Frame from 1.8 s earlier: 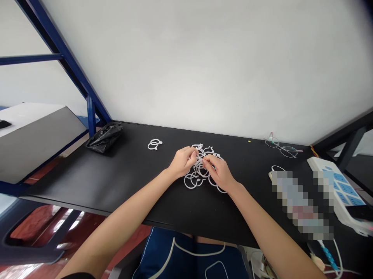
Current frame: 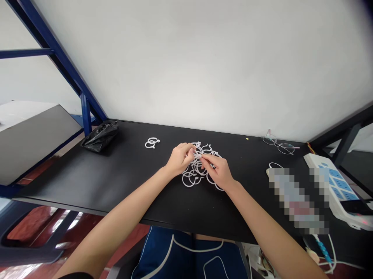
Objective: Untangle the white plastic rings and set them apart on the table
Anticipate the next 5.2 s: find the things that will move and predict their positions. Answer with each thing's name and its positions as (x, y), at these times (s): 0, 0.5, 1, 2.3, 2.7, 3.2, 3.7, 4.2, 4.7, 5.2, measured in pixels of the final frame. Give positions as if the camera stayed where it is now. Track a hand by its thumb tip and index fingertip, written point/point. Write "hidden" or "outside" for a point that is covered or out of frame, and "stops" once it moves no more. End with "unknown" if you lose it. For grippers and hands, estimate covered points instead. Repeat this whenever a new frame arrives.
white plastic ring: (194, 153) (194, 154) (190, 151) (164, 144) stops
white plastic ring: hidden hidden hidden (181, 157) (183, 156) (184, 155) (188, 151) (195, 157) (197, 156) (199, 152)
left hand: (192, 149)/(195, 153) (193, 149)/(195, 154) (192, 148)/(193, 151) (172, 143)/(172, 138) (179, 157)/(184, 154) (185, 157)/(188, 156) (196, 149)/(192, 150) (204, 163)/(206, 154) (206, 162)/(206, 154) (206, 156)/(203, 146)
right hand: (203, 160)/(198, 161) (202, 159)/(198, 161) (204, 157)/(199, 159) (226, 147)/(221, 147) (225, 148)/(220, 147) (225, 148)/(219, 148) (220, 150)/(214, 150) (201, 162)/(197, 153) (206, 156)/(202, 156) (208, 152)/(213, 154)

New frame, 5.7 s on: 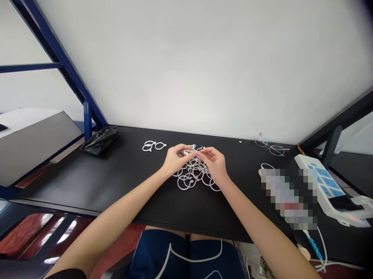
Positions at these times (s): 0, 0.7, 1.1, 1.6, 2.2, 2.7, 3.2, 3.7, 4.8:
left hand: (197, 154)/(193, 152) (195, 150)/(195, 156) (195, 150)/(194, 154) (191, 146)/(193, 150) (189, 148)/(194, 151) (192, 147)/(194, 152) stops
right hand: (198, 153)/(200, 153) (196, 154)/(195, 157) (196, 154)/(196, 156) (194, 156)/(195, 156) (193, 157)/(194, 157) (193, 157)/(194, 157) (194, 157)/(194, 157) (199, 151)/(198, 159) (198, 158)/(201, 167)

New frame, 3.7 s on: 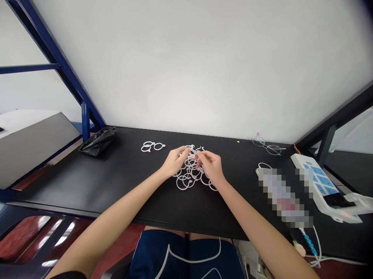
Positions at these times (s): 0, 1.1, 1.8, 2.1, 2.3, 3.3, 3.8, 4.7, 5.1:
white plastic ring: (189, 153) (190, 155) (189, 155) (189, 155) (189, 155) (187, 156) (161, 147) (160, 150) (160, 150)
white plastic ring: hidden hidden hidden hidden hidden hidden (175, 165) (176, 164) (179, 156)
left hand: (189, 148)/(190, 156) (190, 150)/(192, 157) (191, 151)/(192, 158) (192, 151)/(192, 158) (192, 151)/(192, 158) (197, 163)/(189, 156) (169, 147)/(163, 146) (176, 163)/(179, 164) (183, 156)/(183, 155)
right hand: (197, 152)/(196, 159) (197, 158)/(199, 166) (197, 159)/(199, 168) (197, 159)/(198, 168) (197, 159)/(199, 168) (203, 154)/(206, 164) (202, 155)/(208, 164) (202, 155)/(207, 164) (200, 155)/(204, 165)

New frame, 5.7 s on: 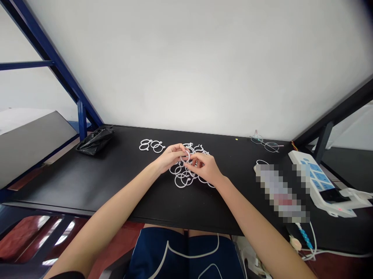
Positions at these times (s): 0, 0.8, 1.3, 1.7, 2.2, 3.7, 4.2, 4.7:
right hand: (186, 165)/(189, 162) (194, 155)/(194, 159) (192, 156)/(192, 158) (192, 156)/(192, 159) (192, 157)/(192, 162) (193, 157)/(196, 164) stops

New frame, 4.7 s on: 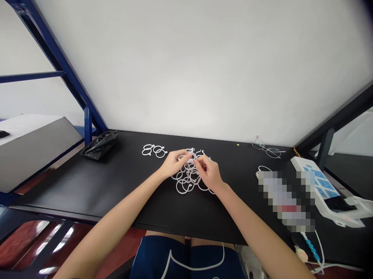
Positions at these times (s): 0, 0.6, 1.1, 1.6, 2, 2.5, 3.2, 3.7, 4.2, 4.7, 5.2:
white plastic ring: (187, 158) (162, 150) (159, 151) stops
left hand: (191, 154)/(191, 161) (171, 151)/(166, 149) (172, 146)/(169, 147) (189, 158)/(189, 152) (188, 159)/(189, 158) (192, 159)/(194, 161) (190, 161)/(196, 163) (188, 162)/(193, 164) (192, 160)/(193, 163) (191, 160)/(190, 164) (190, 159)/(189, 166)
right hand: (195, 162)/(198, 168) (198, 160)/(197, 161) (202, 158)/(202, 153) (201, 157)/(202, 152) (201, 158)/(201, 154) (200, 155)/(200, 151) (206, 156)/(198, 156) (202, 157)/(197, 157) (199, 157)/(196, 159) (195, 162)/(194, 161) (195, 163)/(199, 170)

